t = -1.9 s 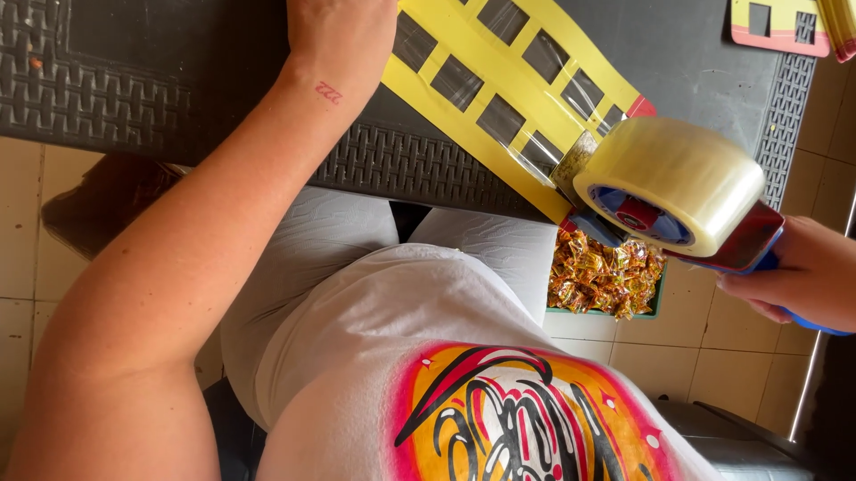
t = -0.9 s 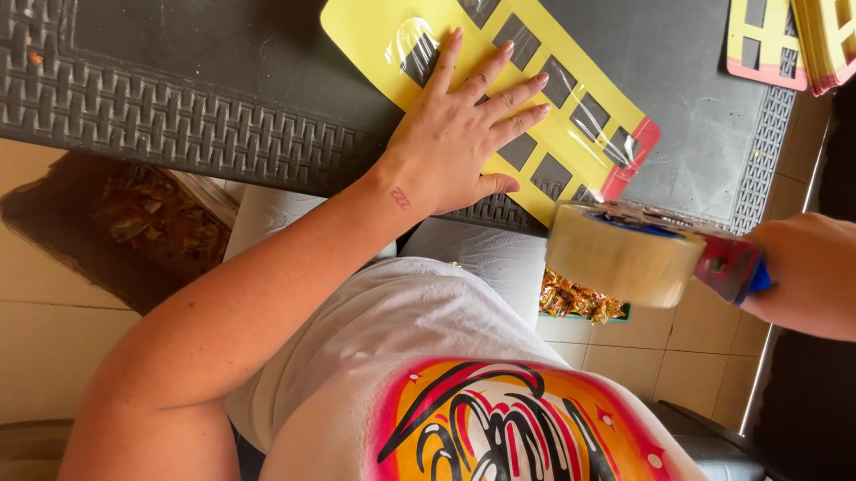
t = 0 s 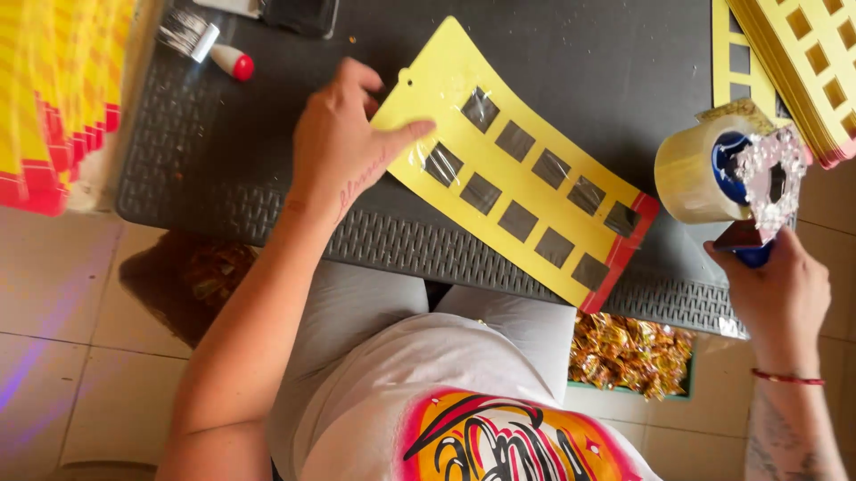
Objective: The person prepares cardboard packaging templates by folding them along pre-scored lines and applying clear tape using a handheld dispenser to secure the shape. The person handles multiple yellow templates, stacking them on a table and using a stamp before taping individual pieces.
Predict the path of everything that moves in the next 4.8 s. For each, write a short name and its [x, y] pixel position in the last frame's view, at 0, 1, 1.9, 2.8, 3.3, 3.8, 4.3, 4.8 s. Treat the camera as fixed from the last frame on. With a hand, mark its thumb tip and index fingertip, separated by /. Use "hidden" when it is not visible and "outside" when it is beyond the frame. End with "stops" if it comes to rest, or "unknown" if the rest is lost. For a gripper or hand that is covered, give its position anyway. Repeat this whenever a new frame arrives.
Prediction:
yellow cardboard template with windows: [515, 176] [554, 113] outside outside outside outside stops
yellow cardboard template with windows: [813, 56] [813, 56] [813, 56] [813, 56] [813, 56] [813, 56] [819, 23] outside
left hand: [433, 127]/[374, 92] [424, 140]/[407, 77] outside outside outside outside [403, 139]/[408, 126] [453, 103]/[460, 81]
right hand: [711, 249]/[746, 250] [430, 249]/[451, 140] [538, 16]/outside [546, 195]/[539, 173] [557, 233]/[545, 212] outside [810, 108]/[825, 104] outside

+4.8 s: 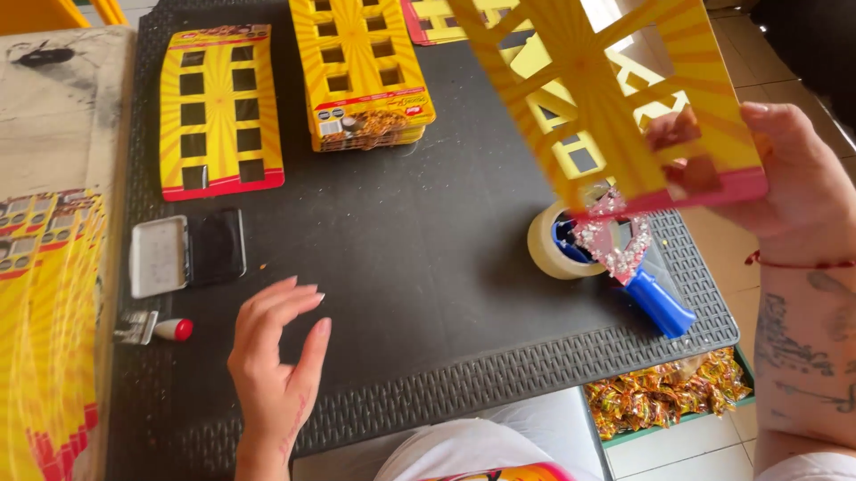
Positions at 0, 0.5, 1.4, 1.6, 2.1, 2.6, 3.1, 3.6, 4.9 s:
tape dispenser with blue handle: [605, 247] [605, 247] [640, 220] [663, 195] [573, 249] [601, 284] [582, 292] [559, 288] [498, 240]
yellow cardboard template with windows: [609, 80] [370, 247] [398, 307] [422, 298] [422, 298] [431, 293] [364, 318] [364, 318] [413, 299]
left hand: [321, 316]/[317, 301] [273, 369]/[249, 255] [327, 363]/[296, 329] [356, 371]/[334, 332] [365, 282]/[439, 286] [389, 327]/[357, 277] [360, 286]/[421, 290] [401, 265]/[402, 299] [356, 235]/[352, 250]
right hand: [736, 109]/[673, 122] [473, 370]/[486, 355] [640, 287]/[636, 297] [651, 294]/[620, 285] [550, 347]/[540, 321] [560, 353]/[558, 349] [530, 356]/[534, 357] [519, 357]/[510, 317] [506, 307]/[492, 271]

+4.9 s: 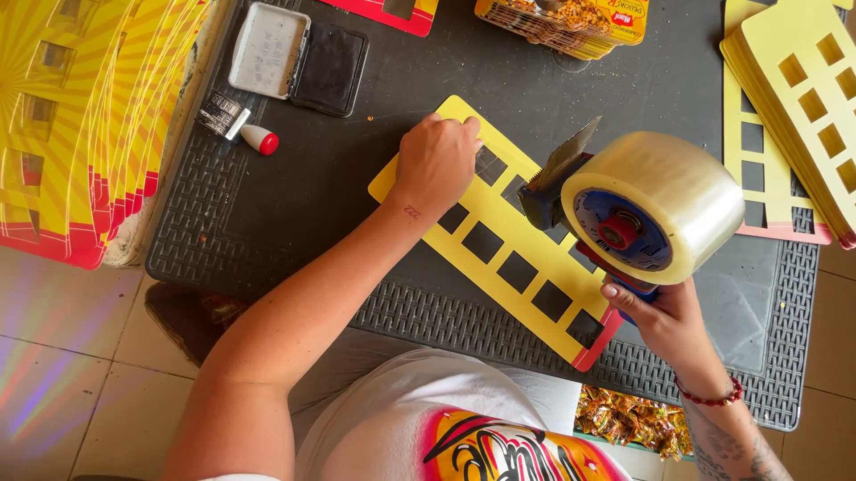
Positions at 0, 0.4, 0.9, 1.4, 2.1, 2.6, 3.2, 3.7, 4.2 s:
tape dispenser with blue handle: [635, 216] [629, 214] [641, 223] [710, 255] [719, 267] [707, 285] [705, 292] [762, 305] [836, 321]
yellow cardboard template with windows: [498, 230] [498, 231] [503, 223] [504, 217] [500, 218] [491, 219] [493, 215] [496, 202] [514, 215]
left hand: [475, 134]/[462, 149] [457, 130]/[476, 144] [471, 157]/[490, 143] [471, 161]/[486, 143] [466, 172]/[484, 140] [458, 170]/[479, 138] [461, 169]/[479, 134] [451, 143]/[463, 129] [457, 139]/[477, 117]
right hand: [605, 288]/[605, 244] [605, 291]/[608, 284] [635, 305]/[650, 318] [721, 345]/[728, 343] [746, 356]/[749, 339] [764, 370]/[788, 373] [824, 351]/[833, 340] unknown

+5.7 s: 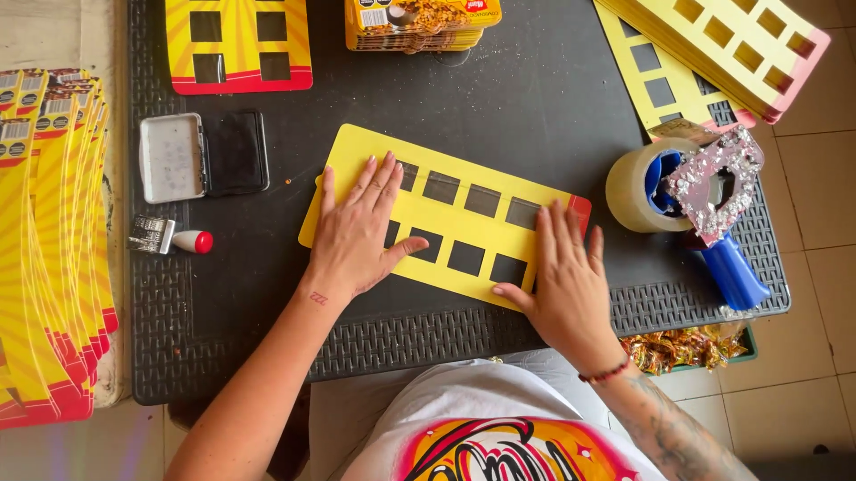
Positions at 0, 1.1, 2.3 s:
tape dispenser with blue handle: [689, 198] [689, 198] [763, 211]
yellow cardboard template with windows: [444, 220] [431, 216] [471, 224]
left hand: [432, 239]/[403, 169] [318, 147]/[301, 127] [423, 183]/[424, 152]
right hand: [488, 285]/[542, 211] [598, 214]/[599, 199] [659, 303]/[645, 263]

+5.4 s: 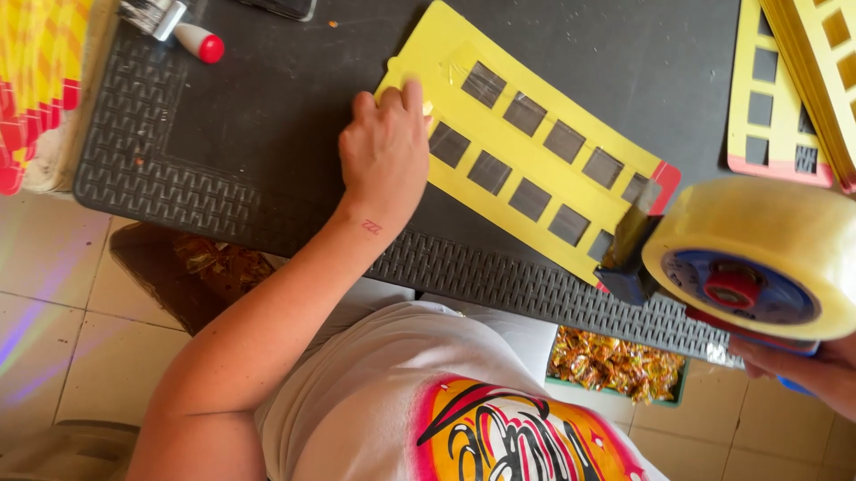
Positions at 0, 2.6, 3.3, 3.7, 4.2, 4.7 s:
tape dispenser with blue handle: [729, 274] [850, 288] [765, 256] [778, 266] stops
yellow cardboard template with windows: [522, 154] [510, 162] [520, 155] [536, 151] [522, 149] [528, 115]
left hand: [429, 122]/[408, 92] [401, 101]/[389, 82] [466, 212]/[460, 120] [489, 227]/[487, 132] [415, 112]/[389, 75] [381, 85]/[371, 43]
right hand: [742, 349]/[742, 342] [827, 375]/[845, 361] [698, 324]/[786, 317] [479, 255]/[549, 186] [619, 252]/[635, 244] [667, 241]/[665, 236]

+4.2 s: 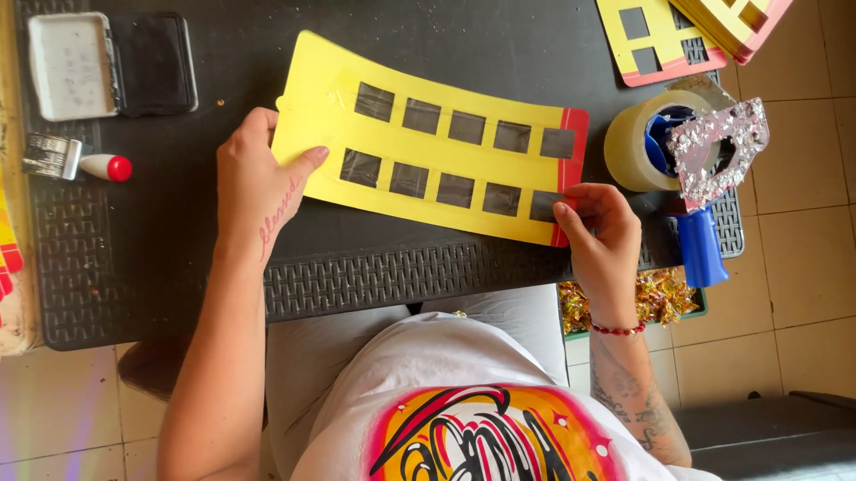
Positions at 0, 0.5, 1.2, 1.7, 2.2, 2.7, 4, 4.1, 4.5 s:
yellow cardboard template with windows: [431, 147] [411, 120] [429, 123] [324, 77] [156, 103] outside outside outside outside
left hand: [323, 153]/[287, 131] [268, 148]/[246, 116] [288, 160]/[260, 116] [218, 136]/[234, 104] [243, 109]/[275, 59] [112, 106]/[98, 78] outside outside outside
right hand: [553, 204]/[565, 190] [584, 179]/[580, 175] [583, 176]/[586, 168] [502, 159]/[505, 145] [428, 194]/[413, 190] [436, 183]/[413, 185] [445, 186]/[437, 180] stops

